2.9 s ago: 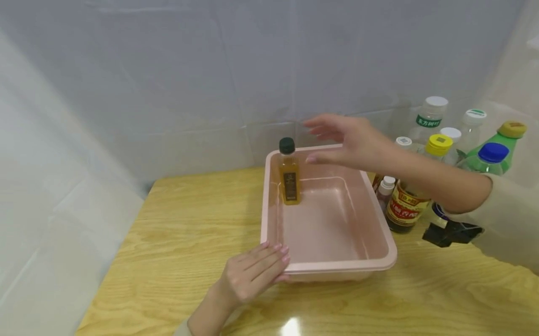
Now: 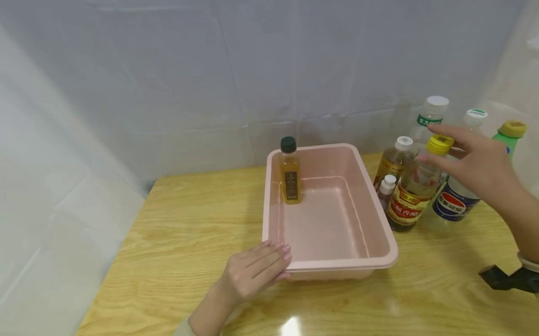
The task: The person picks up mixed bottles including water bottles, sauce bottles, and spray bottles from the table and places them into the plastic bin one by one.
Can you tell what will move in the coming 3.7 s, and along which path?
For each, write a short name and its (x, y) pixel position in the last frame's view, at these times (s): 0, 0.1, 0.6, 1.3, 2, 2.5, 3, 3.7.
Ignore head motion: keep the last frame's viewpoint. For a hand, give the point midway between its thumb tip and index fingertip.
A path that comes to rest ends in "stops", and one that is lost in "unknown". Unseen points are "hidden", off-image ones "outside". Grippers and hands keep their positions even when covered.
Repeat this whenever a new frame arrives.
yellow-capped glass vinegar bottle: (416, 189) (416, 189) (416, 189) (416, 191) (418, 200) (421, 202) (425, 198) (430, 180)

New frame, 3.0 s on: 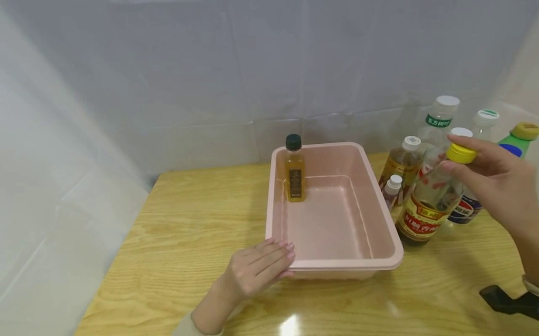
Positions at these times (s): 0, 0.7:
yellow-capped glass vinegar bottle: (433, 200) (439, 181)
right hand: (433, 153) (444, 128)

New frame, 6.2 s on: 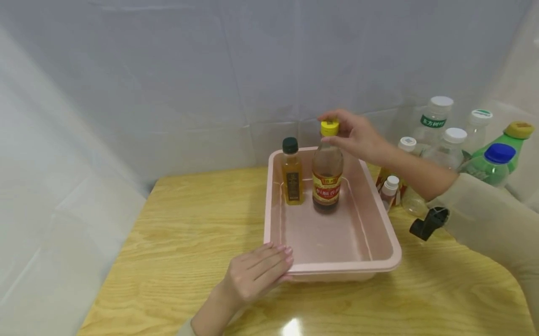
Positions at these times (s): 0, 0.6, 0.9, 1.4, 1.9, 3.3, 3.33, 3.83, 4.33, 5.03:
right hand: (313, 132) (318, 138) (317, 137) (312, 134) (305, 133) (309, 131) (309, 131) (325, 127) (347, 123) (377, 128)

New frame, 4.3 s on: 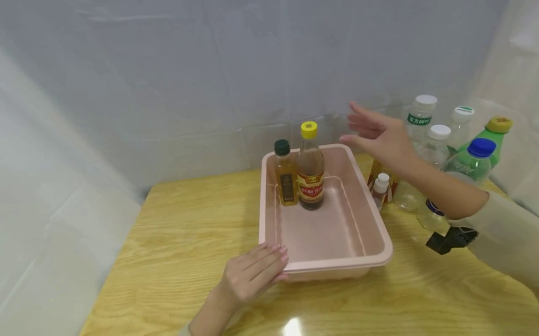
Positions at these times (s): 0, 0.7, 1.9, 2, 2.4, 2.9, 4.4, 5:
right hand: (335, 123) (364, 127) (371, 152) (370, 155) (367, 164) (365, 172) (367, 185) (367, 185)

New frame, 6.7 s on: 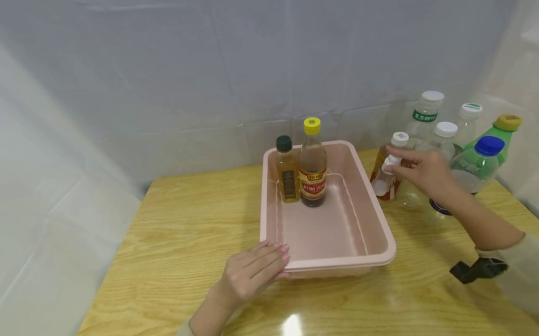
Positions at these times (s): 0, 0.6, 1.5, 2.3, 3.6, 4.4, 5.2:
small clear bottle with white cap: (386, 175) (389, 163) (388, 147) (374, 140) (345, 158) (336, 176) (333, 185)
right hand: (375, 160) (378, 146) (378, 130) (365, 125) (329, 147) (323, 168) (322, 172)

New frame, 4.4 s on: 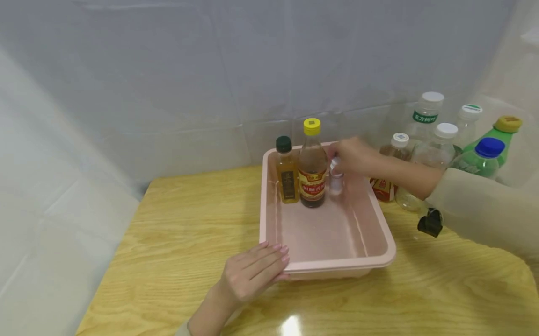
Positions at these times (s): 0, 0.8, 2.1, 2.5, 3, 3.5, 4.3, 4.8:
right hand: (323, 169) (321, 173) (327, 150) (335, 143) (347, 141) (372, 138) (430, 130) (458, 127)

